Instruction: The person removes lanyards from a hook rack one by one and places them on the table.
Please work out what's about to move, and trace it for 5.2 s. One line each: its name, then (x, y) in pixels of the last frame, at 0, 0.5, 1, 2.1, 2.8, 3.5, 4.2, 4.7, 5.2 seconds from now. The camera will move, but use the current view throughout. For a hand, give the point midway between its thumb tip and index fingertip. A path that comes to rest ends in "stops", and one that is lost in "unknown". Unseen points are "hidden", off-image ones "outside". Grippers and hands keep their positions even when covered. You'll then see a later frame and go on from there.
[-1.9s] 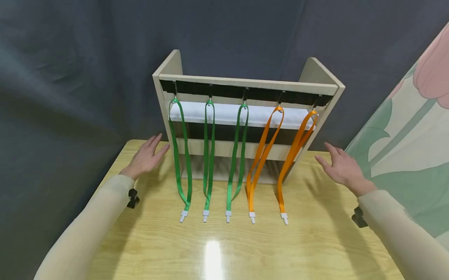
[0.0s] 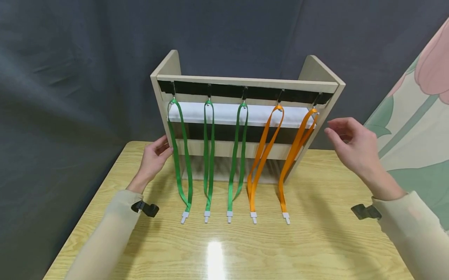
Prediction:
orange lanyard: (290, 159) (290, 159) (290, 159) (289, 159) (290, 160) (296, 161) (309, 162) (324, 163) (340, 160)
right hand: (333, 128) (322, 123) (319, 120) (319, 115) (320, 117) (329, 115) (344, 113) (364, 112) (385, 104)

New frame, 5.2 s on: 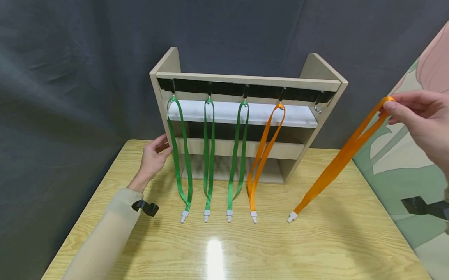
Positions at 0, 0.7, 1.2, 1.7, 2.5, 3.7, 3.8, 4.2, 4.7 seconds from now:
orange lanyard: (342, 159) (358, 158) (367, 163) (376, 169) (369, 190) (339, 208) (337, 209) (335, 210) (334, 212)
right hand: (389, 102) (410, 96) unknown

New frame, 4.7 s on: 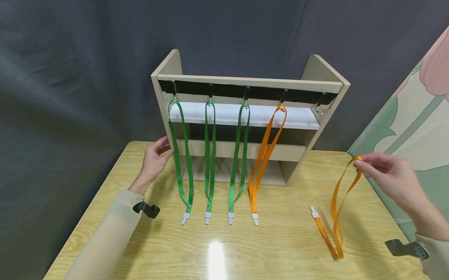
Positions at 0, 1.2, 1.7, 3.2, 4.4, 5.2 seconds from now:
orange lanyard: (336, 215) (328, 210) (327, 211) (323, 221) (322, 224) (321, 224)
right hand: (362, 164) (354, 172) (354, 175) (337, 200) (330, 219) (329, 218)

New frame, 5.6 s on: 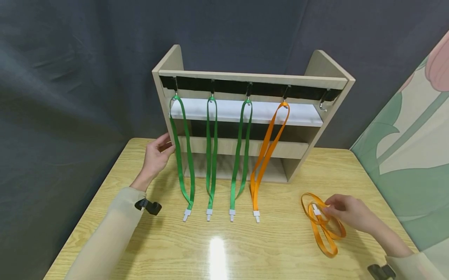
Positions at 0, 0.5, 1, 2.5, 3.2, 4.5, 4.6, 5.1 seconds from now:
right hand: (328, 209) (324, 197) (318, 184) (302, 135) (292, 122) (290, 111) (291, 110) (297, 111)

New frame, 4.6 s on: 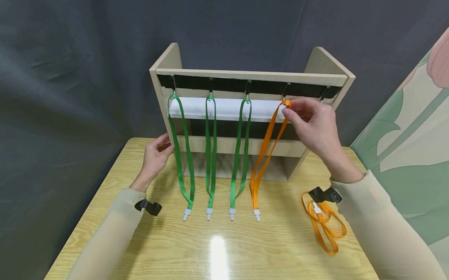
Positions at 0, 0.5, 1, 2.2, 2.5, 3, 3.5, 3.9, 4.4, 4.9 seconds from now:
orange lanyard: (264, 156) (269, 156) (277, 156) (303, 140) (310, 154) (317, 168) (319, 179) (316, 191) (309, 196) (305, 204)
right hand: (290, 109) (297, 109) (310, 105) (344, 88) (348, 101) (356, 120) (357, 136) (349, 148) (339, 153) (334, 161)

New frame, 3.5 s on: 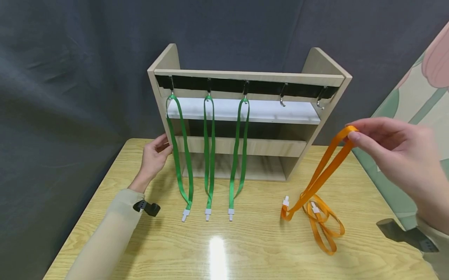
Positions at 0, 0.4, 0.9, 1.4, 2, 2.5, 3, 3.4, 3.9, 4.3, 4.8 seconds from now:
orange lanyard: (316, 179) (313, 191) (307, 196) (303, 203) (293, 206) (291, 207) (290, 209) (288, 211) stops
right hand: (354, 136) (346, 147) (336, 152) (331, 160) (320, 162) (316, 163) (310, 169) (305, 174) (300, 174) (296, 171) (299, 175)

